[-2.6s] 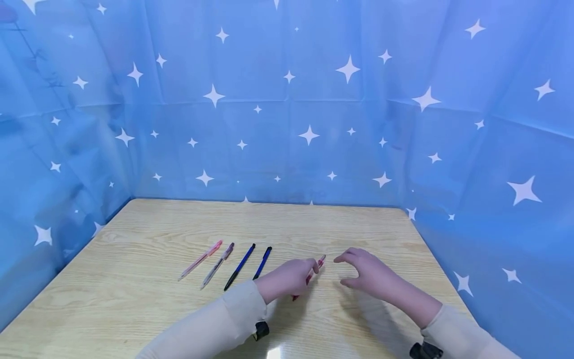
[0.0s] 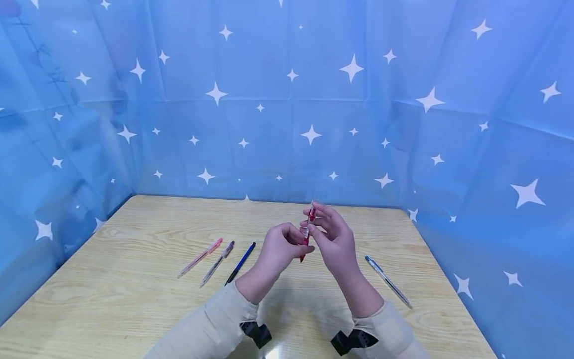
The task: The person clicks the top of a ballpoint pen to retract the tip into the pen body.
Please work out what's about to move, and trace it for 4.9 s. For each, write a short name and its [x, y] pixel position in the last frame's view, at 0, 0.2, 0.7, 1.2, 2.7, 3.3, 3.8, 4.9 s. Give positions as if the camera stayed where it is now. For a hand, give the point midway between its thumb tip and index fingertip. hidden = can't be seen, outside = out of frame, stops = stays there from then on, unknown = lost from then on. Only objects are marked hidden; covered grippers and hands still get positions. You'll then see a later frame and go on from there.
red ballpoint pen: [307, 233] [308, 233] [311, 239] [310, 251] [297, 276] stops
left hand: [316, 245] [317, 245] [320, 251] [319, 255] [311, 281] [322, 267] [326, 271] [326, 269]
right hand: [317, 216] [319, 217] [321, 217] [332, 232] [339, 282] [376, 270] [391, 282] [391, 288]

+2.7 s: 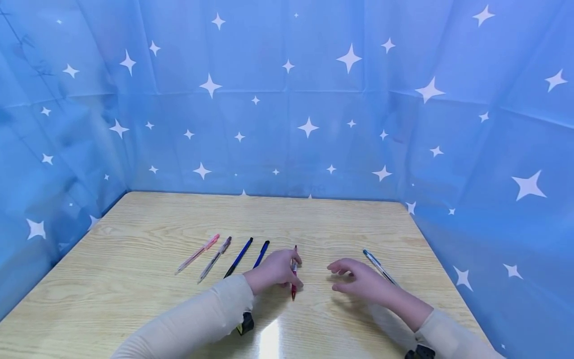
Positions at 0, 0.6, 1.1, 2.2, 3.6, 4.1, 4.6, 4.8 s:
clear pen with teal top: [384, 272] [384, 272] [384, 272] [383, 274] [312, 237] [297, 227] stops
left hand: [309, 276] [320, 263] [324, 266] [324, 265] [309, 217] [302, 202] stops
right hand: [337, 277] [375, 264] [389, 276] [390, 282] [325, 249] [307, 239] stops

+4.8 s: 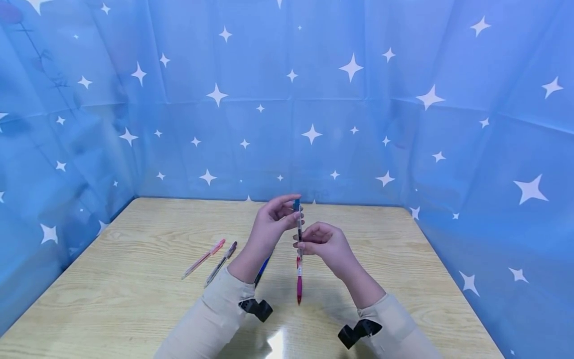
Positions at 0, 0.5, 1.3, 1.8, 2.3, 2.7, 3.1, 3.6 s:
clear pen with teal top: [300, 228] [300, 229] [307, 234] [336, 233] [359, 249] [369, 265] [373, 276] [368, 278]
left hand: [307, 204] [307, 205] [314, 208] [328, 217] [339, 245] [338, 263] [337, 269] [336, 273]
right hand: [307, 241] [307, 242] [316, 246] [348, 246] [372, 260] [380, 273] [380, 282] [377, 287]

